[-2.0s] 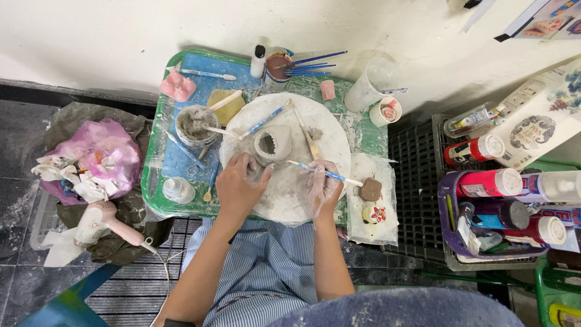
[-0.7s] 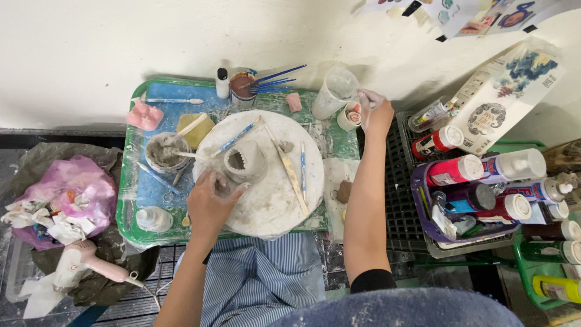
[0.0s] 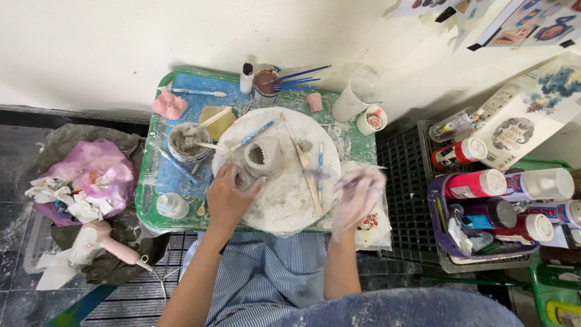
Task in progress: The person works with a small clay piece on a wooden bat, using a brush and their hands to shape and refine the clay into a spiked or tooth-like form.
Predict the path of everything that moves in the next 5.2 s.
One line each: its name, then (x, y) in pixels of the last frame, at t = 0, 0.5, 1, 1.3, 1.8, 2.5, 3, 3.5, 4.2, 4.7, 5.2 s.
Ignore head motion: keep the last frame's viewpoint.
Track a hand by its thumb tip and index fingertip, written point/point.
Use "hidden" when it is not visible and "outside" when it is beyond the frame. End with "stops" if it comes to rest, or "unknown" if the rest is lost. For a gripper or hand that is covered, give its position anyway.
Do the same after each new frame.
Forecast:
dark blue paintbrush: (338, 176) (309, 187) (314, 189) (306, 187) (304, 186) (320, 184) (315, 189) (317, 182) (319, 180) (317, 175) (307, 172)
right hand: (368, 178)/(363, 171) (342, 190)/(340, 184) (344, 190)/(342, 183) (337, 190)/(334, 183) (328, 189)/(327, 183) (351, 185)/(350, 178) (350, 186)/(346, 181) (352, 183)/(350, 177) (353, 178)/(351, 172) (349, 168)/(346, 164) (339, 165)/(336, 159)

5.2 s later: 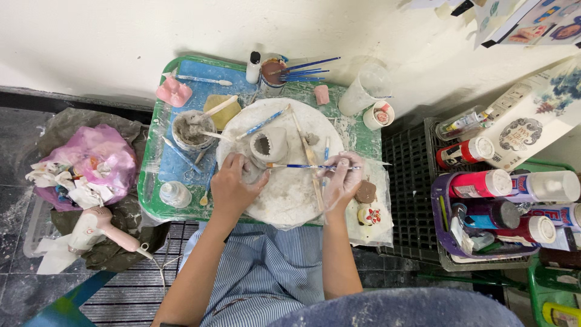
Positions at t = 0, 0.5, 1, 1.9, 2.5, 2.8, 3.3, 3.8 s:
dark blue paintbrush: (314, 166) (326, 166) (320, 170) (308, 184) (322, 187) (314, 173) (349, 141) (427, 88)
right hand: (345, 160)/(343, 154) (360, 160)/(357, 153) (354, 161)/(350, 157) (332, 190)/(333, 182) (353, 171)/(358, 161) (330, 158)/(325, 152) (338, 125)/(341, 115) (440, 86)/(454, 86)

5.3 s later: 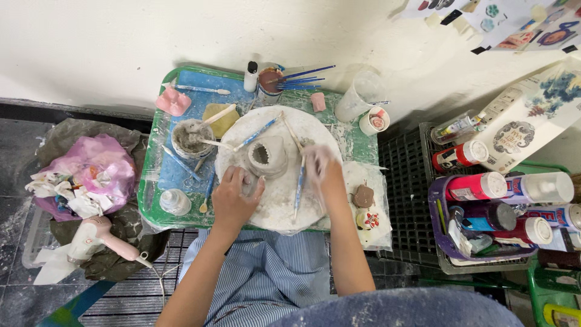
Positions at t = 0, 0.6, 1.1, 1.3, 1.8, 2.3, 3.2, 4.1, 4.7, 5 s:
blue and white sculpting tool: (181, 163) (181, 163) (181, 163) (181, 163) (181, 163) (180, 160) (290, 195) (292, 177) (307, 177) (307, 177)
thin wooden modeling stick: (292, 134) (294, 134) (304, 124) (316, 119) (298, 127) (285, 119) stops
left hand: (262, 180)/(246, 182) (262, 181)/(246, 183) (229, 209)/(217, 207) (204, 216)/(195, 203) (128, 186)/(125, 177) (157, 166)/(159, 153) (251, 217)/(242, 198) (267, 176)/(237, 157) stops
right hand: (310, 158)/(306, 155) (291, 135)/(297, 128) (307, 117)/(306, 100) (320, 111)/(321, 94) (306, 119)/(309, 102) (301, 132)/(304, 116) (292, 190)/(287, 191) (294, 178)/(293, 175) (308, 177)/(306, 174) (311, 176)/(309, 174)

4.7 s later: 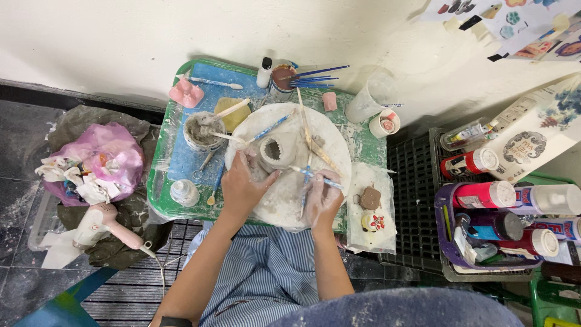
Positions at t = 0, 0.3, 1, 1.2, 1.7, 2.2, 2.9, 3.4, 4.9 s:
blue and white sculpting tool: (316, 177) (317, 177) (313, 177) (313, 176) (306, 175) (315, 174) (307, 175) (303, 177) (299, 180)
right hand: (319, 177)/(317, 174) (322, 176)/(320, 174) (318, 176)/(316, 173) (318, 176)/(316, 173) (309, 175)/(308, 172) (320, 174)/(317, 172) (310, 176)/(308, 173) (305, 177)/(304, 175) (301, 181)/(302, 177)

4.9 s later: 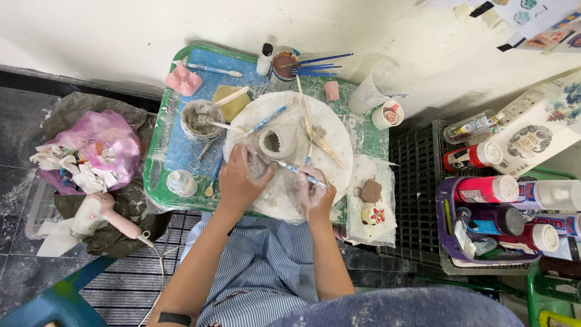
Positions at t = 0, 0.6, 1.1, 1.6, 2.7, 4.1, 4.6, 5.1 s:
blue and white sculpting tool: (301, 174) (313, 174) (317, 172) (318, 171) (331, 214) (347, 177) (319, 169) (313, 171)
left hand: (274, 166)/(250, 152) (276, 168)/(251, 153) (276, 168)/(250, 151) (272, 167)/(249, 152) (265, 216)/(258, 196) (263, 211)/(254, 191) (269, 185)/(255, 163) (284, 163)/(252, 136)
right hand: (303, 175)/(304, 170) (316, 173)/(315, 170) (322, 171)/(320, 169) (325, 171)/(321, 169) (323, 209)/(332, 207) (338, 171)/(339, 170) (311, 170)/(314, 163) (304, 169)/(307, 164)

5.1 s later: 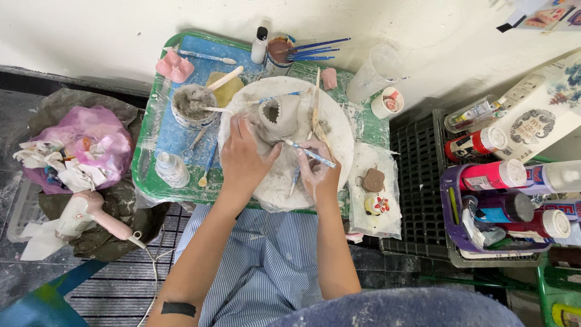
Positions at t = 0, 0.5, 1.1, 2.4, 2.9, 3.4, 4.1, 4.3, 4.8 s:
blue and white sculpting tool: (310, 153) (310, 156) (317, 156) (321, 151) (331, 158) (333, 173) (328, 169) (347, 178) (304, 191)
left hand: (280, 145)/(246, 118) (277, 142)/(243, 120) (277, 142)/(246, 123) (270, 147)/(249, 131) (264, 139)/(249, 126) (263, 164)/(252, 143) (278, 144)/(251, 118) (254, 160)/(241, 141) (258, 197)/(253, 185)
right hand: (301, 152)/(303, 146) (301, 153)/(304, 148) (307, 153)/(312, 147) (310, 150)/(314, 144) (326, 155)/(329, 152) (318, 165)/(322, 158) (320, 167)/(325, 161) (339, 169)/(345, 163) (297, 187)/(300, 175)

